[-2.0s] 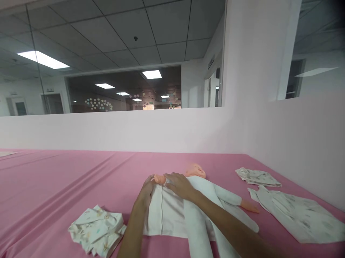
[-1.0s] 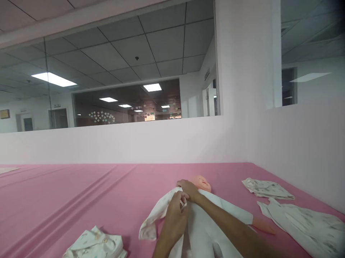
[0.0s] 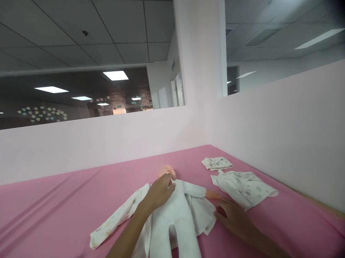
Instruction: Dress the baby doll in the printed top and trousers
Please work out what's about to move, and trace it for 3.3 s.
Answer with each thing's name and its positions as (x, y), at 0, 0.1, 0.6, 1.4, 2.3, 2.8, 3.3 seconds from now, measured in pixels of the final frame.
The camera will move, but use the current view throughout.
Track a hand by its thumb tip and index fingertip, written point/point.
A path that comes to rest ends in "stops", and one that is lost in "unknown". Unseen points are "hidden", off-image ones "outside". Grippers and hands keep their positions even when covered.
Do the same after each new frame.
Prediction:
baby doll: (171, 206) (174, 206) (168, 198) (166, 199) (163, 205) (162, 202) (159, 205)
white printed baby top: (151, 219) (151, 219) (151, 219) (183, 210) (182, 207) (183, 209) (185, 211)
left hand: (173, 185)/(175, 186) (183, 187)/(185, 185) (194, 197)/(194, 185) (194, 195)/(192, 184) (181, 188)/(182, 180) (193, 191)/(194, 179) (193, 187)/(189, 187)
right hand: (216, 210)/(220, 215) (218, 211)/(221, 215) (213, 220)/(221, 222) (208, 212)/(207, 214) (221, 176)/(218, 177) unknown

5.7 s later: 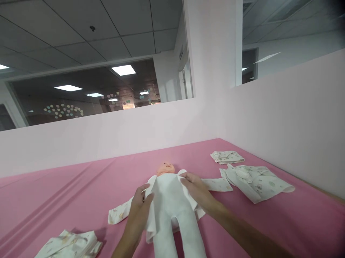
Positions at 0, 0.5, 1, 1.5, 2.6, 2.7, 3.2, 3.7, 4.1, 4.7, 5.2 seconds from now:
left hand: (153, 194)/(151, 188) (157, 183)/(154, 188) (157, 178)/(156, 180) (159, 176)/(161, 175) (161, 179)/(163, 181) (161, 179)/(163, 181) (162, 180)/(163, 181) (162, 182)/(164, 181) (161, 180)/(164, 182) (161, 180)/(163, 181) (161, 180)/(164, 179)

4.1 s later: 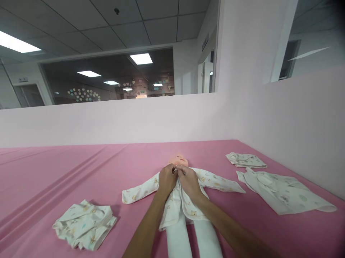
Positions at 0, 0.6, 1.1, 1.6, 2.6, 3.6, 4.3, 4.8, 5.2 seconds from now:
right hand: (180, 170)/(174, 171) (179, 172)/(174, 176) (179, 173)/(175, 172) (179, 177)/(174, 171) (180, 173)/(179, 170) (186, 166)/(183, 171) (185, 167)/(183, 172) (182, 169)/(177, 169) (180, 172)/(174, 175)

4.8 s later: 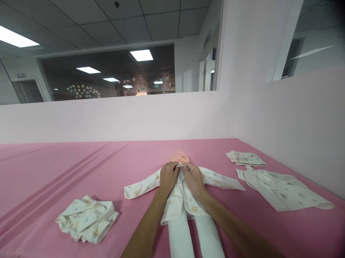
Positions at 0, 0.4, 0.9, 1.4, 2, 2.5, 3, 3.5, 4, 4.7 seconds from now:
left hand: (178, 167)/(182, 166) (176, 165)/(177, 165) (177, 167)/(176, 163) (177, 172)/(177, 170) (176, 172)/(178, 173) (175, 173)/(181, 172) (179, 173)/(181, 170) (180, 174)/(182, 177) (180, 177)/(185, 177) (179, 172)/(179, 169)
right hand: (183, 166)/(178, 166) (181, 169)/(174, 172) (180, 169)/(177, 166) (187, 174)/(185, 173) (194, 177)/(193, 179) (194, 178)/(194, 180) (191, 170)/(190, 176) (188, 171)/(184, 173) (188, 172)/(184, 174) (186, 180)/(177, 178)

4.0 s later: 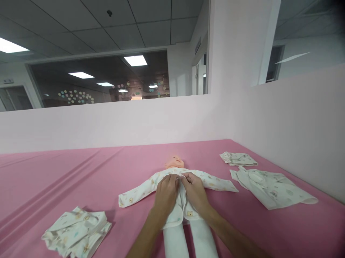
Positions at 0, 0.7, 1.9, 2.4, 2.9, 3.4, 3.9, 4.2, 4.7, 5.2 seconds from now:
left hand: (175, 182)/(180, 182) (173, 177)/(173, 174) (174, 177)/(173, 175) (174, 176)/(173, 175) (175, 198)/(178, 202) (171, 194)/(178, 192) (178, 194)/(183, 195) (178, 194)/(182, 197) (176, 200)/(183, 202) (179, 192)/(179, 204)
right hand: (182, 176)/(179, 179) (180, 185)/(172, 184) (180, 185)/(174, 179) (183, 186)/(178, 187) (191, 196)/(192, 199) (196, 202)/(196, 205) (188, 190)/(184, 190) (188, 191)/(182, 192) (187, 196)/(180, 192) (185, 202)/(176, 193)

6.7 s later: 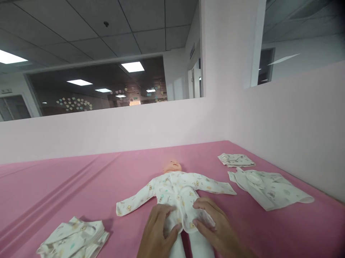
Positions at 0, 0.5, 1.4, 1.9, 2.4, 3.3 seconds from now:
baby doll: (177, 201) (177, 201) (178, 197) (178, 192) stops
white printed baby top: (176, 196) (177, 196) (177, 181) (175, 178) (174, 175) (178, 177)
left hand: (177, 222)/(175, 212) (165, 223)/(166, 223) (159, 212)/(160, 211) (146, 205)/(153, 203) (151, 192)/(155, 193) (155, 178)/(157, 182)
right hand: (197, 222)/(193, 210) (201, 207)/(200, 216) unknown

